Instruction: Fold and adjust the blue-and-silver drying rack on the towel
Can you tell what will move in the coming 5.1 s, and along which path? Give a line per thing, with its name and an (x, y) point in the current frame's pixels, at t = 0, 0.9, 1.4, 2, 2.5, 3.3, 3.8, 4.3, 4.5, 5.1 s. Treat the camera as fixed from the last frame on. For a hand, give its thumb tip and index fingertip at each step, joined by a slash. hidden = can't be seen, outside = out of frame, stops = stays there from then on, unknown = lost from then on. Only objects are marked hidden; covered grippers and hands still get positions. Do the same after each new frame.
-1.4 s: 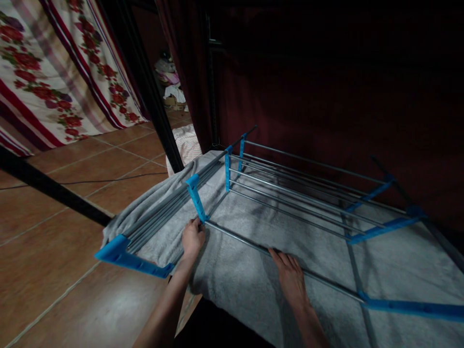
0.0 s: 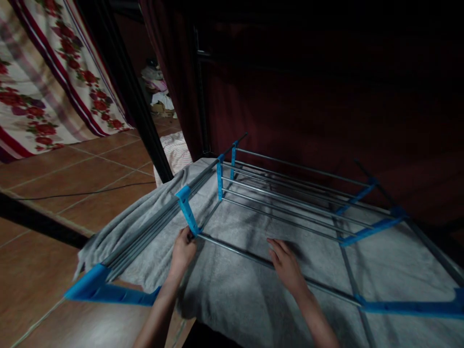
left hand: (194, 240)/(197, 231) (202, 229)/(203, 231) (203, 229)/(203, 231) (203, 225)/(203, 228) (204, 222)/(202, 224) (198, 232)/(194, 229) (197, 230)/(193, 228) (199, 228)/(196, 228) stops
right hand: (273, 252)/(264, 240) (225, 203)/(221, 201) (226, 204)/(221, 202) (227, 202)/(222, 197) (251, 243)/(247, 233) (288, 273)/(285, 263) (289, 274)/(284, 264) (343, 284)/(340, 264) (340, 280)/(339, 266) (329, 280)/(323, 268)

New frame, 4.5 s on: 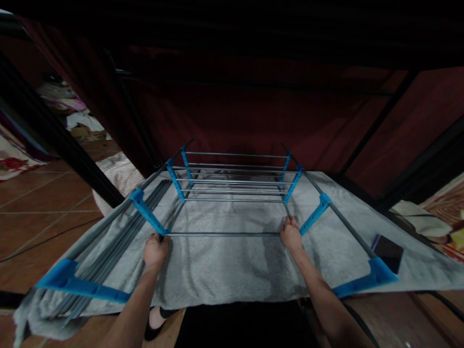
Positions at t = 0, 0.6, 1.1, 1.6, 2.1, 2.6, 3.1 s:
right hand: (286, 227)/(285, 219) (279, 230)/(274, 224) (259, 240)/(255, 233) (261, 240)/(256, 238) (261, 240)/(256, 238) (258, 241)/(255, 233) (260, 241)/(255, 238)

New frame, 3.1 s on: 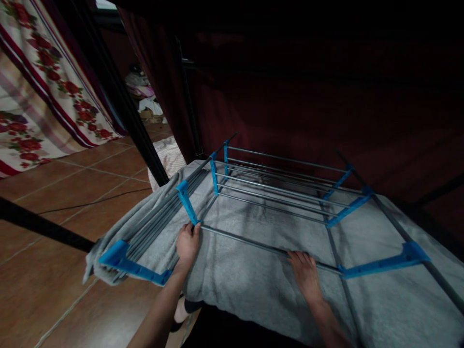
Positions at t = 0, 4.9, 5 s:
left hand: (198, 224)/(197, 227) (215, 271)/(216, 267) (221, 271)/(222, 264)
right hand: (291, 261)/(285, 254) (310, 265)/(304, 266) (310, 265)/(304, 265)

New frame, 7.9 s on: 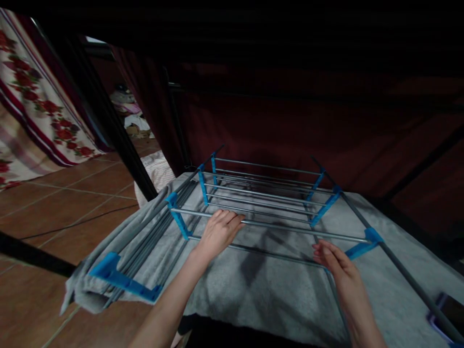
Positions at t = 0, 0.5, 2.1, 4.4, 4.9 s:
silver metal rod: (265, 224) (267, 223) (271, 230) (254, 253) (254, 253)
right hand: (325, 249)/(320, 243) (323, 233)/(322, 236) (326, 237)/(327, 240) (332, 270)/(332, 258) (330, 270)/(330, 256)

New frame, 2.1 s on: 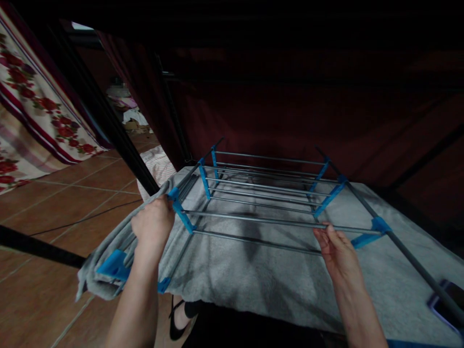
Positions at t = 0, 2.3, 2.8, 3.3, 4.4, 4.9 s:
silver metal rod: (272, 221) (255, 244) stops
right hand: (328, 227)/(328, 231) (333, 259)/(333, 247) (332, 259)/(332, 246) (334, 255)/(357, 243) (341, 250)/(367, 237) (341, 247)/(340, 245)

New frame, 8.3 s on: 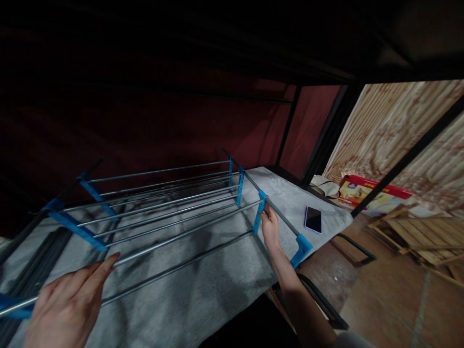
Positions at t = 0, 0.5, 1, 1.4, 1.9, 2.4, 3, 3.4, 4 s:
blue-and-silver drying rack: hidden (179, 231) (177, 232) (178, 243) stops
silver metal rod: hidden hidden (173, 234) (179, 236) (169, 243) (185, 233) stops

